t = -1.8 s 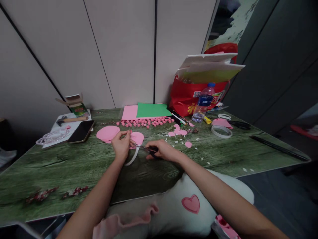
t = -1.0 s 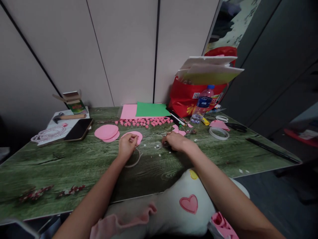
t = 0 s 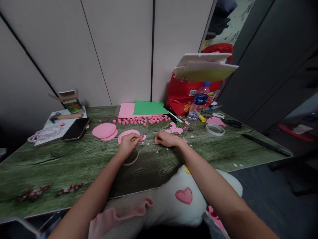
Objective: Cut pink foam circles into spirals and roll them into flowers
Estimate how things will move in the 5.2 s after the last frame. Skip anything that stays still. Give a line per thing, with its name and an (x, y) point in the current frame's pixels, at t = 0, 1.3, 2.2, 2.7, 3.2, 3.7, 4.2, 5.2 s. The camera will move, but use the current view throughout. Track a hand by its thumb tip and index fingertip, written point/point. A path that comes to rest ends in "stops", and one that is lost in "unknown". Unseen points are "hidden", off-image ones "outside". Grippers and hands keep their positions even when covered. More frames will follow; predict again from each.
small rolled pink foam flower: (143, 138) (148, 145) (148, 147) (148, 146) (147, 144) (145, 140) stops
left hand: (143, 139)/(142, 139) (147, 144)/(147, 145) (148, 145)/(148, 146) (148, 145)/(148, 146) (147, 144)/(147, 143) (145, 139)/(144, 138) (145, 139)/(144, 137) (143, 138)/(142, 137)
right hand: (159, 143)/(157, 146) (151, 144)/(151, 145) (152, 147)/(152, 148) (153, 147)/(152, 148) (150, 142)/(149, 140) (150, 140)/(150, 136) (149, 138)/(149, 136) (149, 139)/(147, 140)

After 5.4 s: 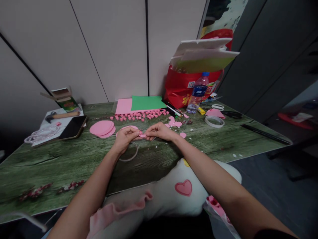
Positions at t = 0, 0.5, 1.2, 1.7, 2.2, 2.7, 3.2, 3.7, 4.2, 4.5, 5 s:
left hand: (140, 134)/(140, 133) (140, 134)/(139, 133) (135, 129)/(135, 129) (139, 132)/(140, 129) (142, 135)/(142, 133) (142, 135)/(141, 133) (143, 136)/(139, 129) (143, 136)/(139, 129) (144, 137)/(140, 130) (144, 138)/(139, 132) (142, 136)/(138, 129)
right hand: (146, 135)/(145, 136) (146, 134)/(146, 135) (147, 131)/(145, 127) (146, 129)/(145, 129) (145, 130)/(142, 130) (143, 132)/(140, 129) (143, 132)/(141, 128) (143, 133)/(140, 131) (144, 133)/(141, 136) (145, 140)/(140, 139) (140, 137)/(138, 135)

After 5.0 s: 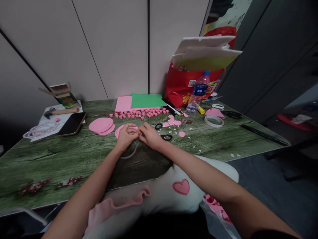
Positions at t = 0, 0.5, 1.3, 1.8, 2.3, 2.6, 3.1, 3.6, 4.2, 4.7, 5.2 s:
small rolled pink foam flower: (139, 131) (139, 131) (139, 132) (139, 131) (139, 131) (139, 131) (139, 131) (139, 130) (138, 130) (161, 115) (162, 112)
left hand: (141, 134)/(137, 127) (140, 132)/(138, 130) (140, 132)/(139, 132) (140, 131)/(140, 130) (140, 132)/(140, 131) (140, 132)/(140, 131) (140, 132)/(140, 130) (139, 129)/(140, 131) (139, 130)/(140, 131) (127, 127)/(129, 125) (122, 127)/(123, 124)
right hand: (139, 135)/(137, 133) (139, 134)/(139, 129) (140, 134)/(139, 132) (141, 133)/(140, 131) (140, 133)/(141, 131) (140, 134)/(140, 132) (141, 133)/(139, 132) (141, 132)/(140, 132) (141, 132)/(140, 131) (162, 115)/(163, 115) (164, 112)/(163, 111)

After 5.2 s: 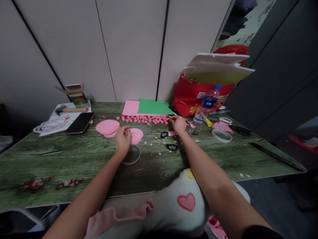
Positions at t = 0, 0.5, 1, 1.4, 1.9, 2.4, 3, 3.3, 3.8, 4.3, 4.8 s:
pink foam spiral: (135, 135) (135, 135) (135, 134) (140, 129) (149, 119) (156, 116) (148, 129) (147, 132) (148, 141) (144, 146) (140, 146)
left hand: (129, 131)/(130, 127) (126, 136)/(127, 127) (130, 137)/(128, 127) (129, 130)/(126, 126) (135, 133)/(134, 127) (128, 129)/(130, 126) (139, 130)/(140, 128) (139, 131)/(140, 127) (140, 131)/(140, 129) (138, 129)/(139, 130) (138, 130)/(137, 130)
right hand: (171, 120)/(170, 119) (141, 131)/(143, 131) (139, 134)/(141, 130) (144, 126)/(145, 128) (152, 116)/(152, 117) (158, 117)/(157, 115) (144, 136)/(147, 130) (143, 138)/(146, 133) (172, 146)/(164, 137) (167, 143)/(165, 140) (157, 143)/(155, 129)

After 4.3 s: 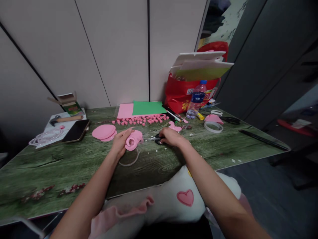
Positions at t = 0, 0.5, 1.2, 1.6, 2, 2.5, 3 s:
black-handled scissors: (156, 139) (154, 136) (148, 139) (147, 138) (155, 133) (164, 137) (165, 138)
pink foam spiral: (132, 141) (131, 140) (130, 139) (130, 140) (130, 140) (137, 143) (137, 147)
right hand: (162, 141)/(160, 138) (151, 141)/(149, 128) (147, 147)/(146, 138) (146, 147)/(146, 140) (153, 137)/(153, 130) (169, 142)/(166, 132) (162, 133)/(160, 131)

